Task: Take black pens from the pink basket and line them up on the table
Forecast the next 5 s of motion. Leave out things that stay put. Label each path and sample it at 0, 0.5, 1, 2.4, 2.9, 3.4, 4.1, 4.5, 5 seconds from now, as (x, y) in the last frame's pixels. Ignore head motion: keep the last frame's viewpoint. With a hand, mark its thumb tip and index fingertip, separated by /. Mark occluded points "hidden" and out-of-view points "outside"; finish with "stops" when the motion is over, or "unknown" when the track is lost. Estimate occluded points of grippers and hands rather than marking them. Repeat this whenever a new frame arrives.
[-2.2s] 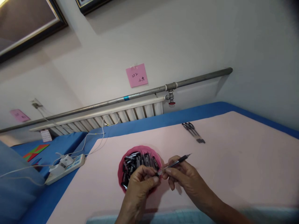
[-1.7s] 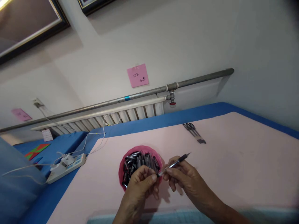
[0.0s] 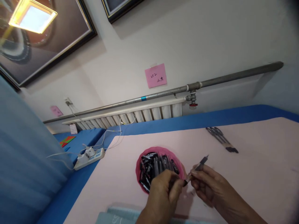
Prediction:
black gel pen: (195, 172) (196, 173) (196, 173) (193, 174) (193, 174) (188, 195) (183, 190) (183, 196) (183, 193)
left hand: (178, 177)/(181, 182) (138, 161)/(139, 160) (136, 161)/(138, 160) (147, 169)/(150, 170) (147, 172)/(149, 170) (156, 166)/(156, 164) (158, 169)/(160, 167) (162, 178)/(164, 179) (163, 172)/(159, 163)
right hand: (191, 168)/(193, 171) (192, 170)/(195, 175) (192, 170)/(193, 176) (190, 172)/(192, 177) (188, 172)/(191, 177) (183, 191)/(180, 196) (184, 195)/(174, 192) (186, 200)/(180, 204) (182, 196)/(184, 202)

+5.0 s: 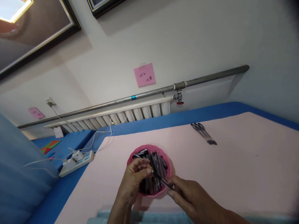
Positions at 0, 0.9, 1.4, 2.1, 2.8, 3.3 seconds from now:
black gel pen: (170, 187) (170, 185) (170, 186) (175, 175) (169, 177) (166, 178)
black pen cap: hidden hidden hidden (135, 162) (142, 163) (147, 164)
left hand: (152, 168)/(149, 161) (153, 166)/(153, 169) (154, 167)/(150, 177) (135, 157)/(136, 153) (141, 158)/(141, 156) (146, 160)/(144, 158)
right hand: (169, 190)/(171, 194) (170, 187)/(172, 195) (170, 189)/(172, 195) (173, 170)/(180, 180) (169, 176)/(169, 183) (168, 179)/(169, 186)

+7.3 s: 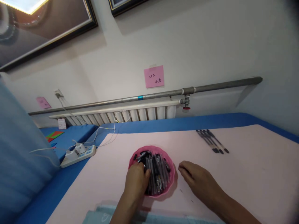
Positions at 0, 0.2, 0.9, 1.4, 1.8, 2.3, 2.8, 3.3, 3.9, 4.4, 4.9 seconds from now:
clear pen barrel: hidden hidden (167, 174) (173, 161) (173, 161) (172, 161) (163, 175) stops
left hand: (148, 168)/(146, 171) (149, 168)/(146, 170) (163, 167)/(163, 172) (151, 169)/(154, 168) (155, 168)/(154, 171) (152, 167)/(154, 170) (138, 152)/(136, 154) stops
right hand: (181, 168)/(181, 173) (181, 168)/(180, 173) (169, 178)/(164, 171) (174, 168)/(170, 162) (175, 168)/(170, 164) (174, 168)/(170, 164) (169, 182)/(163, 181) (169, 183)/(164, 185) stops

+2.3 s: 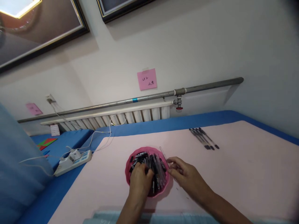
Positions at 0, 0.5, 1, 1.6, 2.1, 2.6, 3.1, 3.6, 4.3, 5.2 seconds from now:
clear pen barrel: (167, 161) (158, 175) (159, 176) (159, 176) (160, 176) (159, 177) (159, 178) (158, 177) (159, 175) (170, 173)
thin black ink refill: hidden (132, 157) (132, 156) (133, 156) (133, 156) (132, 157) (132, 156) (135, 155) (141, 153) hidden
left hand: (149, 168)/(150, 171) (134, 154)/(132, 156) (134, 154)/(133, 157) (134, 155)/(133, 157) (134, 155)/(135, 158) (133, 155)/(133, 158) (135, 155)/(133, 156) (141, 158)/(140, 160) (147, 160)/(150, 161) (130, 155)/(131, 152)
right hand: (169, 167)/(165, 164) (165, 181)/(158, 181) (165, 182)/(159, 185) (164, 182)/(159, 184) (164, 182)/(160, 185) (164, 183)/(160, 186) (164, 183)/(160, 187) (164, 182)/(160, 187) (163, 181)/(159, 181) (169, 173)/(167, 173)

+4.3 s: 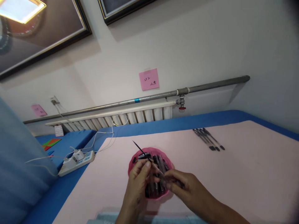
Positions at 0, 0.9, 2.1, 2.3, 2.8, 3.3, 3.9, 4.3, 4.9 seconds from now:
clear pen barrel: (164, 176) (174, 175) (177, 169) (169, 181) (167, 183) (166, 186) (168, 188) (175, 165) (179, 165)
left hand: (151, 161)/(154, 162) (133, 155)/(134, 152) (141, 169)/(141, 167) (139, 164)/(140, 162) (141, 166)/(143, 164) (144, 168)/(146, 166) (153, 166)/(154, 169) (130, 158)/(129, 158) (129, 171)/(132, 171)
right hand: (167, 182)/(163, 183) (173, 174)/(171, 174) (176, 170)/(174, 170) (168, 181)/(163, 181) (168, 184)/(161, 183) (168, 186)/(163, 189) (164, 186)/(160, 191) (173, 165)/(173, 168) (176, 163)/(179, 167)

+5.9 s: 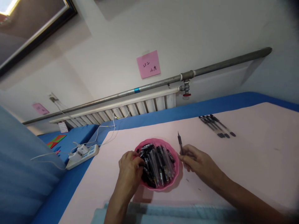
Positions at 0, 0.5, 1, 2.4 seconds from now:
left hand: (140, 167)/(146, 164) (152, 176)/(153, 172) (153, 165)/(152, 163) (173, 176)/(165, 172)
right hand: (180, 154)/(183, 158) (180, 155)/(182, 158) (178, 155)/(181, 159) (174, 158)/(177, 161)

